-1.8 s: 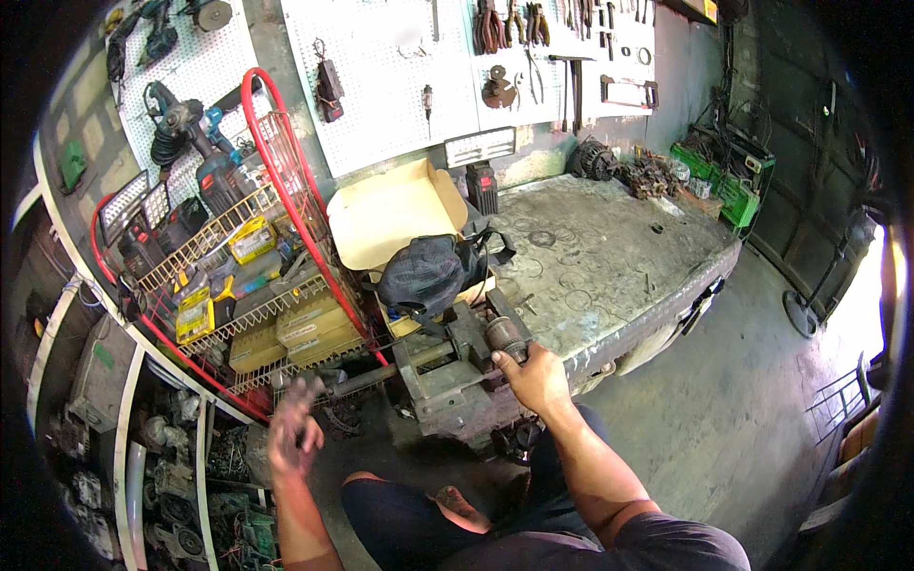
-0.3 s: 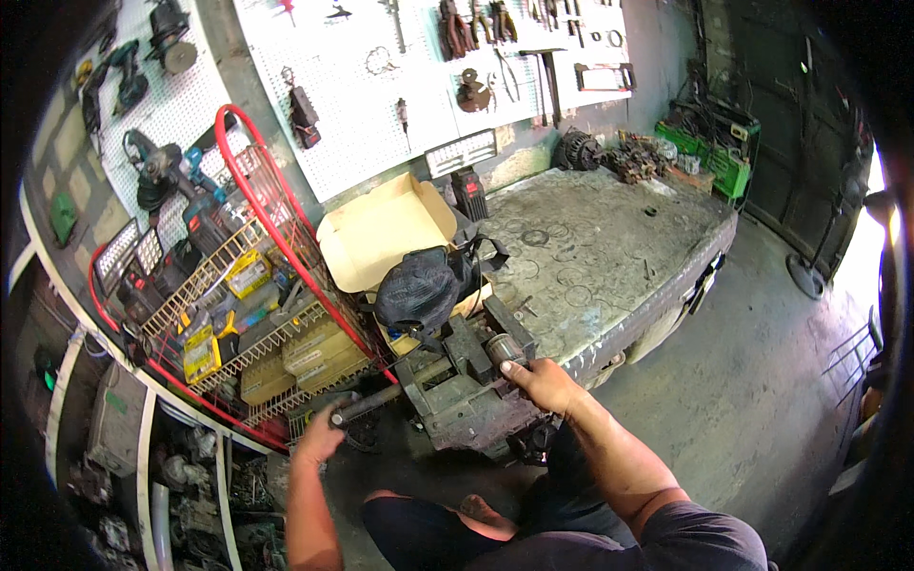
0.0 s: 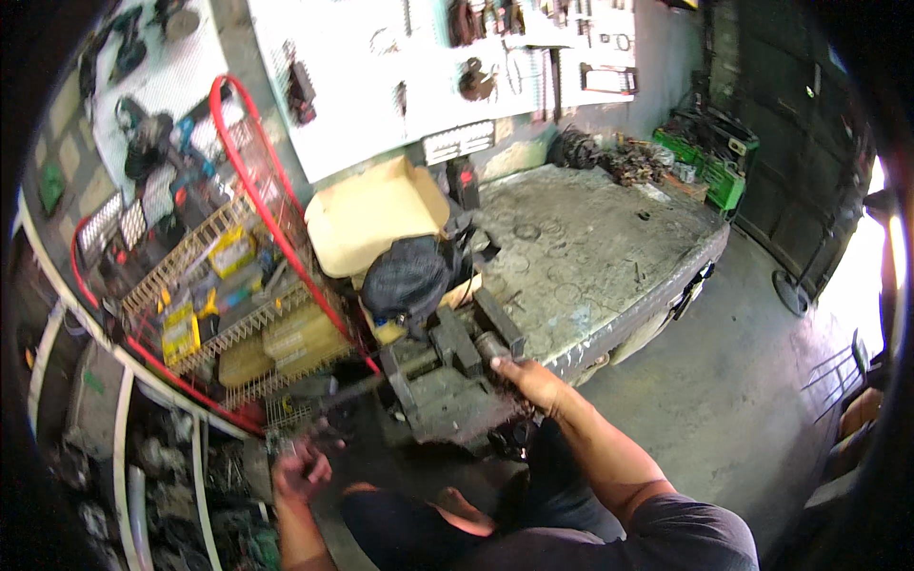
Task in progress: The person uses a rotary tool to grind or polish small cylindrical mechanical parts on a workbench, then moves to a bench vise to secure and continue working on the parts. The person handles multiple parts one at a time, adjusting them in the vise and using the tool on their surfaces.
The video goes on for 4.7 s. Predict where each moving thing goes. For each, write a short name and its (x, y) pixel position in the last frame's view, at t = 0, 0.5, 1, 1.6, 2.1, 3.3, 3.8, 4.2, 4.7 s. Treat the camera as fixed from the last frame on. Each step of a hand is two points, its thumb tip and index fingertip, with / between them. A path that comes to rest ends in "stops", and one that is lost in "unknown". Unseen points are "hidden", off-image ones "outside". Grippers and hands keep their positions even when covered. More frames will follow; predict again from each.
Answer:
cylindrical metal drill chuck assembly: (494, 351) (495, 356) (496, 360) (497, 361) (499, 362) (499, 372) (499, 372) (499, 372) (503, 380)
steel bench vise handle: (313, 428) (316, 433) (315, 436) (341, 429) (342, 425) (318, 407) (321, 411) (337, 453) (306, 423)
left hand: (304, 459)/(324, 427) (324, 439)/(347, 437) (302, 365)/(317, 360) (321, 390)/(320, 384) (305, 410)/(340, 415) (277, 373)/(326, 376) (308, 409)/(330, 400) (259, 412)/(330, 425) (239, 395)/(300, 395)
right hand: (492, 360)/(495, 378) (494, 367)/(499, 378) (506, 359)/(498, 386) (506, 362)/(502, 389) (510, 365)/(495, 386) (497, 378)/(506, 406) (498, 380)/(507, 409) (498, 378)/(509, 408) (503, 388)/(515, 413)

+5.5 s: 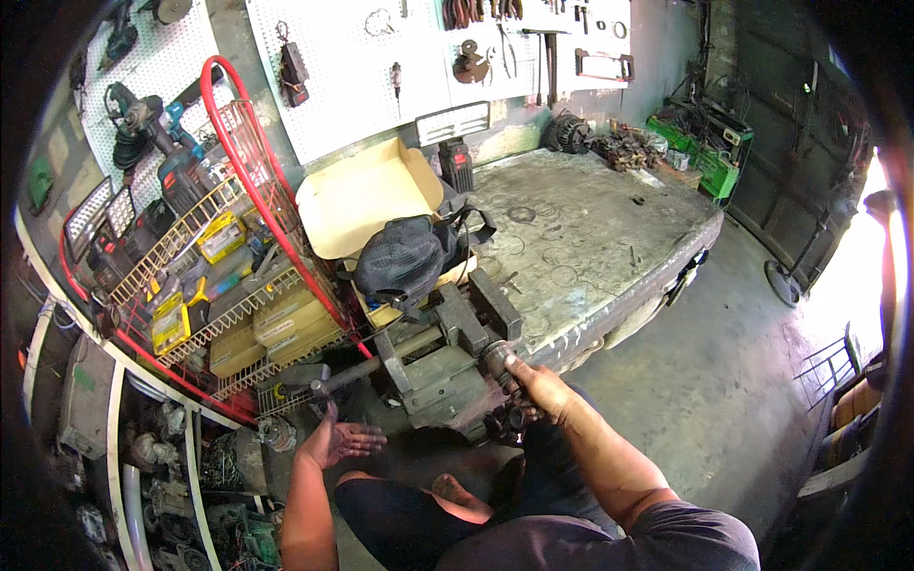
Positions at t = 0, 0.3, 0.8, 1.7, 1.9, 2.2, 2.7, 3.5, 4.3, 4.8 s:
steel bench vise handle: (327, 404) (295, 339) (298, 347) (314, 386) (320, 354) (354, 433) (355, 422) (353, 426) (349, 407) (327, 370)
left hand: (303, 394)/(365, 418) (232, 371)/(287, 352) (232, 379)/(282, 363) (239, 383)/(297, 374) (268, 375)/(328, 383) (242, 384)/(312, 397) (250, 387)/(311, 402) (362, 423)/(359, 432) (358, 392)/(334, 384) (303, 325)/(303, 324)
right hand: (509, 354)/(505, 391) (505, 358)/(509, 391) (509, 357)/(515, 391) (508, 357)/(515, 390) (509, 359)/(518, 391) (509, 357)/(516, 388) (510, 353)/(517, 385) (526, 343)/(504, 373) (523, 354)/(510, 380) (522, 355)/(520, 374)

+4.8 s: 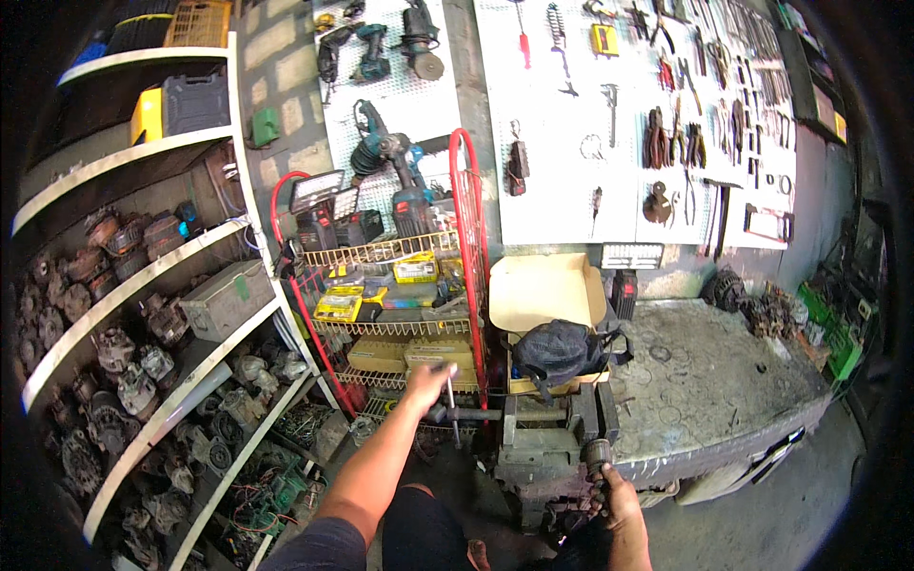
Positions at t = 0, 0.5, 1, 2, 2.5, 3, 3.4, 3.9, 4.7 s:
steel bench vise handle: (451, 405) (444, 386) (452, 409) stops
left hand: (456, 363)/(454, 363) (448, 329)/(448, 347) (425, 468)/(413, 442) (464, 530)/(461, 506) (328, 420)/(320, 418) (217, 230)/(221, 225) (219, 250)/(231, 243) (221, 254)/(237, 242) (219, 235)/(226, 223)
right hand: (606, 464)/(596, 480) (603, 462)/(593, 481) (585, 544)/(600, 543) (579, 465)/(577, 455) (453, 338)/(456, 337) (374, 289)/(382, 293) (363, 285)/(371, 291) (367, 287)/(376, 294) (391, 294)/(400, 304)

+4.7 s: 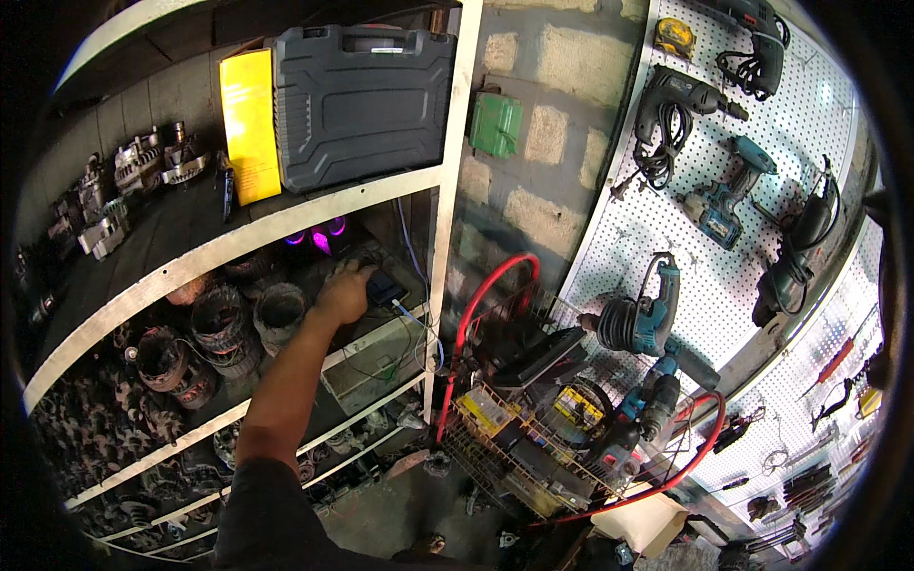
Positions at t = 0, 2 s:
left hand: (358, 292)/(373, 266) outside
right hand: (532, 512)/(532, 510) outside

